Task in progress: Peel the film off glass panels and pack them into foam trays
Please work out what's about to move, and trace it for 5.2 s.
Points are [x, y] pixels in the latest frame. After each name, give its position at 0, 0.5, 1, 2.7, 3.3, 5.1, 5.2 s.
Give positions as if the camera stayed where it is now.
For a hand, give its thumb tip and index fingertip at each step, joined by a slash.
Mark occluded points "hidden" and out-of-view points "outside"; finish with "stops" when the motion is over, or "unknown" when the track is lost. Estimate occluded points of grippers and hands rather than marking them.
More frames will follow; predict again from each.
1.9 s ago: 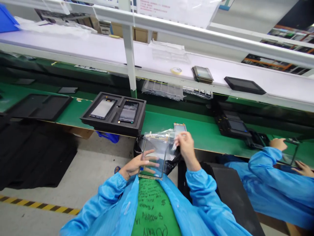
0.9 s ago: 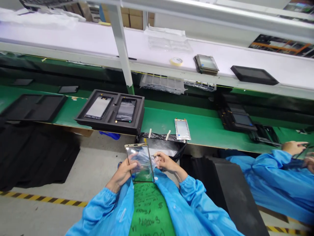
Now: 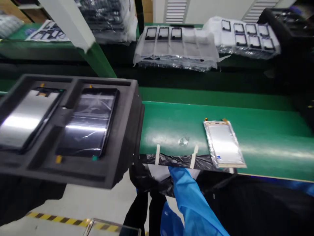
black trash bag: [164, 176] [164, 176] [164, 176] [164, 176] [171, 179] [139, 217] [135, 219]

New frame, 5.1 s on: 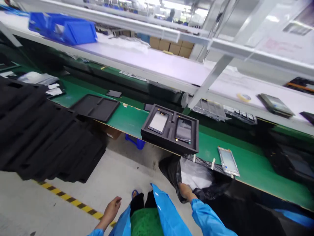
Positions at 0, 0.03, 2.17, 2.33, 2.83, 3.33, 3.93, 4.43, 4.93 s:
black trash bag: [195, 178] [195, 178] [185, 174] stops
silver-backed display panel: [149, 108] [149, 108] [119, 95] [121, 106] [140, 120] [168, 114] [162, 119] stops
silver-backed display panel: [114, 94] [114, 94] hidden hidden hidden [126, 92] [109, 92] [106, 93] [110, 100]
right hand: [176, 188]/[172, 185] [174, 185]/[170, 182] [122, 89]/[122, 91] [128, 98]/[129, 105] [139, 119]/[144, 118] [164, 125]/[169, 116] [155, 118]/[160, 117] [152, 120]/[157, 117] [122, 111]/[126, 108]

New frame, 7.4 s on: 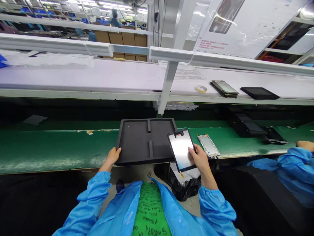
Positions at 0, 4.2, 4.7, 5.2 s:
black foam tray: [149, 140] [141, 140] [145, 142] [136, 130]
silver-backed display panel: [183, 150] [159, 136] stops
left hand: [119, 149]/[120, 152] [115, 142]/[126, 145] [115, 147]/[125, 150] [71, 170]/[75, 170]

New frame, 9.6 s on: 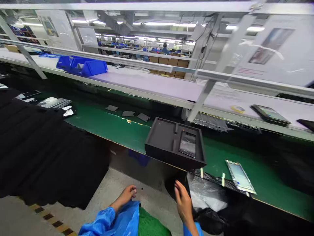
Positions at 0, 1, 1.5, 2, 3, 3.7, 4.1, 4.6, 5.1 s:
silver-backed display panel: [143, 117] [148, 113] [146, 110] [133, 116] [134, 123] [161, 132] [163, 132] [164, 129] [160, 132]
silver-backed display panel: [128, 113] [133, 108] [135, 104] [118, 100] [124, 115] [151, 131] [152, 132] [162, 122] [157, 123]
left hand: [139, 192]/[137, 190] [129, 120]/[131, 117] [134, 114]/[136, 114] [122, 112]/[125, 114] [134, 124]/[138, 127] [157, 130]/[159, 135] [156, 131]/[159, 134] [156, 130]/[159, 130] [159, 131]/[159, 131]
right hand: [177, 191]/[176, 184] [145, 118]/[145, 118] [147, 116]/[148, 115] [137, 120]/[139, 121] [136, 133]/[133, 133] [167, 138]/[163, 135] [170, 137]/[165, 134] [156, 131]/[156, 130] [161, 136]/[169, 135]

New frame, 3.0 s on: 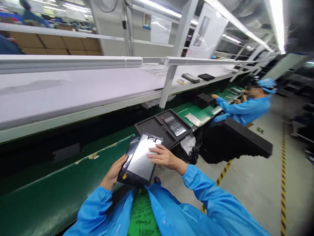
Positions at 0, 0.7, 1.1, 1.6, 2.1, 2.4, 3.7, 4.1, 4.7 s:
silver-backed display panel: [145, 156] [168, 137] [172, 135] [160, 131] [154, 135] stops
silver-backed display panel: [129, 163] [167, 145] [172, 145] [169, 128] [160, 131] hidden hidden hidden hidden
silver-backed display panel: [66, 153] [66, 153] [66, 153] [66, 153] [66, 153] [66, 153] [106, 136] [143, 147] [182, 127]
left hand: [132, 156]/[134, 153] [155, 137]/[160, 139] [157, 138]/[159, 139] [154, 137]/[156, 135] [156, 136]/[153, 135] [152, 135]/[147, 132] [102, 139]/[105, 137] [143, 149]/[144, 143] [173, 134]/[171, 129]
right hand: [154, 162]/[149, 165] [174, 136]/[169, 137] [179, 134]/[174, 135] [157, 138]/[154, 137] [159, 137]/[161, 130] [160, 135]/[161, 128] [154, 161]/[149, 158] [176, 136]/[167, 140] [190, 127]/[185, 126]

